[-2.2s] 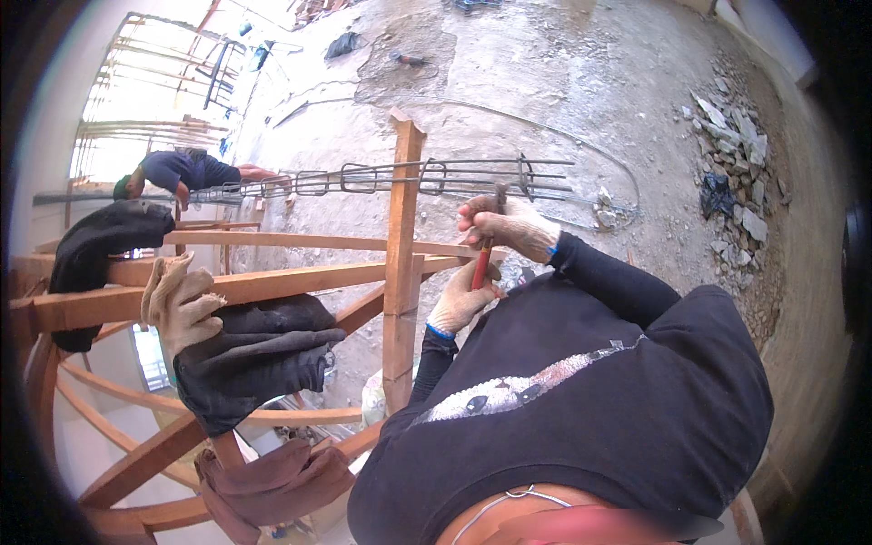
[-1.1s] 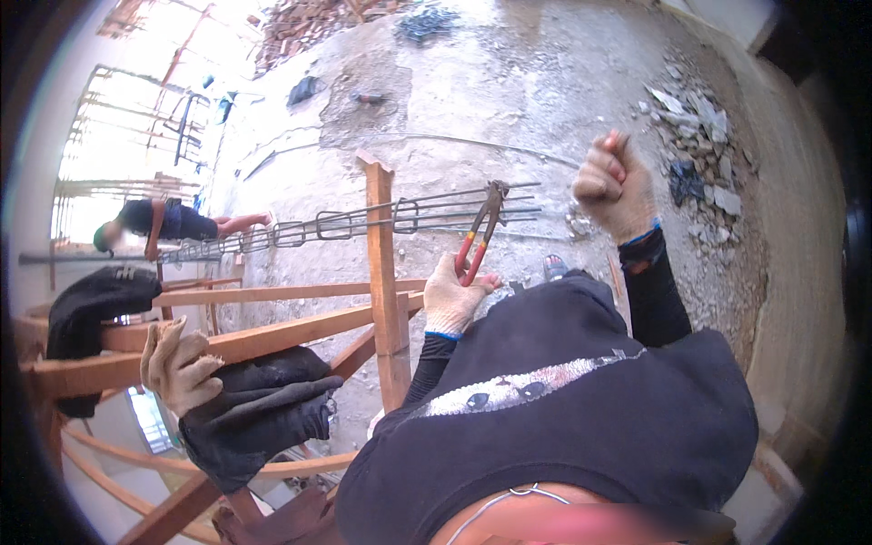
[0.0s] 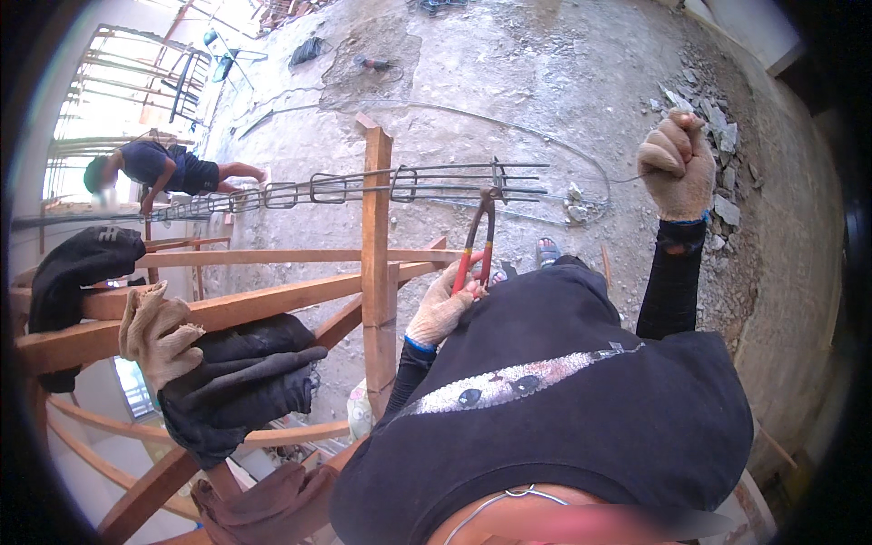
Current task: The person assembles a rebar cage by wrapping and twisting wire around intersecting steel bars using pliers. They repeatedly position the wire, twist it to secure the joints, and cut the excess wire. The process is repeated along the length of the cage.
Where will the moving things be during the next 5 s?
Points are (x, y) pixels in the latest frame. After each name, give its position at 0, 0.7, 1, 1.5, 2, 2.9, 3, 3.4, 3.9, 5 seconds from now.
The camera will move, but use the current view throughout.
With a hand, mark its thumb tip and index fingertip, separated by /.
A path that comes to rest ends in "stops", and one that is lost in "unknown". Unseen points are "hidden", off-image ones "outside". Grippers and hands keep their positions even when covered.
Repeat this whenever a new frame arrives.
red-handled pliers: (480, 238) (459, 238) (440, 247) (343, 226) (387, 250) (394, 258) stops
thin tie wire: (638, 176) (610, 191) (593, 189) (570, 191) (587, 193) (630, 125) (634, 122) (666, 125) (609, 159) (602, 74)
left hand: (476, 285)/(480, 260) (460, 308)/(459, 299) (441, 325)/(451, 314) (387, 252)/(384, 252) (418, 252)/(418, 252) (458, 231)/(473, 217) (474, 206)/(514, 190) (558, 157)/(595, 172) (570, 123)/(600, 138) (600, 75)/(603, 93)
right hand: (701, 113)/(693, 122) (681, 127)/(677, 144) (658, 120)/(638, 134) (622, 117)/(594, 130) (653, 127)/(628, 137) (651, 129)/(654, 149) (655, 130)/(657, 154) (680, 161)/(673, 173) (638, 155)/(625, 171) (593, 52)/(593, 62)

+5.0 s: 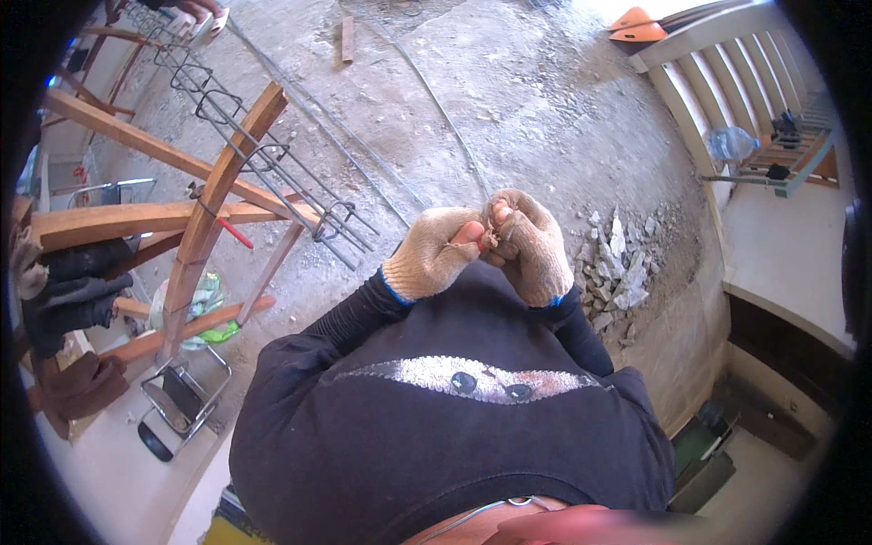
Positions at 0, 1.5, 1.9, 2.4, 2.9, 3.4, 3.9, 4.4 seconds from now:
thin tie wire: (488, 234) (490, 108) (374, 78) (326, 101) (316, 69) (321, 81) (311, 84) (310, 40)
left hand: (483, 235)/(475, 246) (484, 122)/(488, 134) (371, 92)/(390, 112) (322, 111)/(346, 120) (309, 82)/(328, 73) (323, 88)/(324, 88) (313, 95)/(326, 96) (313, 55)/(312, 59)
right hand: (502, 210)/(495, 214) (492, 97)/(479, 84) (389, 75)/(361, 67) (333, 88)/(311, 88) (319, 56)/(305, 57) (324, 73)/(321, 77) (315, 70)/(308, 65) (300, 25)/(292, 21)

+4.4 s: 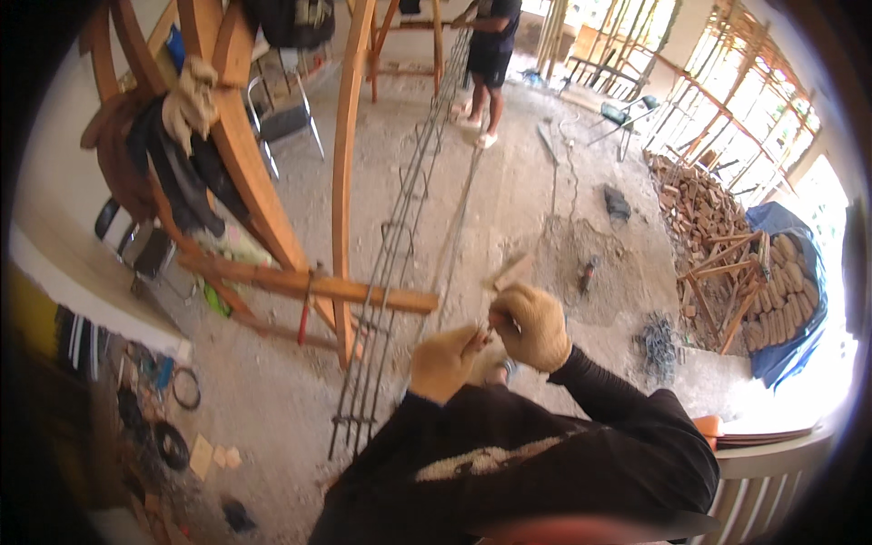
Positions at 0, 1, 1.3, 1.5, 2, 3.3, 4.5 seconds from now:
thin tie wire: (489, 330) (509, 285) (504, 290) (495, 299) (503, 312) (496, 319) (509, 280)
left hand: (478, 336)/(474, 334) (487, 312)/(491, 312) (480, 311)/(486, 312) (477, 309)/(484, 312) (488, 321)/(488, 318) (470, 321)/(471, 323) (477, 306)/(472, 304)
right hand: (498, 316)/(497, 309) (544, 280)/(535, 262) (530, 306)/(524, 280) (516, 308)/(505, 291) (522, 310)/(518, 318) (518, 324)/(518, 326) (539, 297)/(531, 286)

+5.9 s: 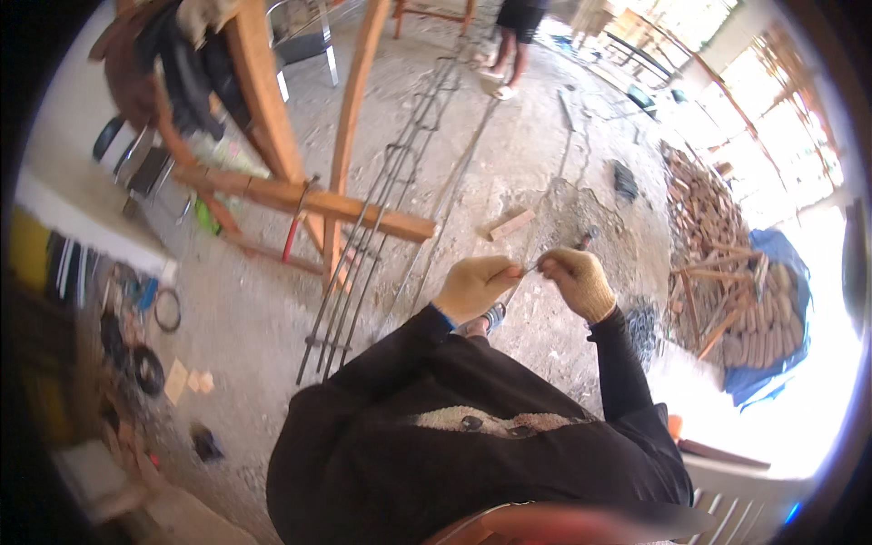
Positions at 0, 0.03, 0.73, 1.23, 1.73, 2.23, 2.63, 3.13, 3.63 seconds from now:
thin tie wire: (530, 270) (532, 266) (542, 266) (532, 256) (534, 225) (536, 236) (539, 245) (537, 254) (528, 244)
left hand: (519, 273)/(512, 271) (519, 274)/(513, 272) (496, 281)/(502, 275) (499, 271)/(503, 262) (483, 246)/(488, 236) (499, 258)/(505, 249) (507, 266)/(507, 258) (512, 271)/(512, 270) (497, 255)/(497, 257)
right hand: (539, 273)/(535, 272) (546, 262)/(541, 261) (647, 217)/(627, 207) (629, 234)/(572, 216) (632, 242)/(639, 228) (573, 235)/(565, 235) (575, 238)/(564, 243) (567, 235)/(564, 232) (562, 240)/(551, 236)

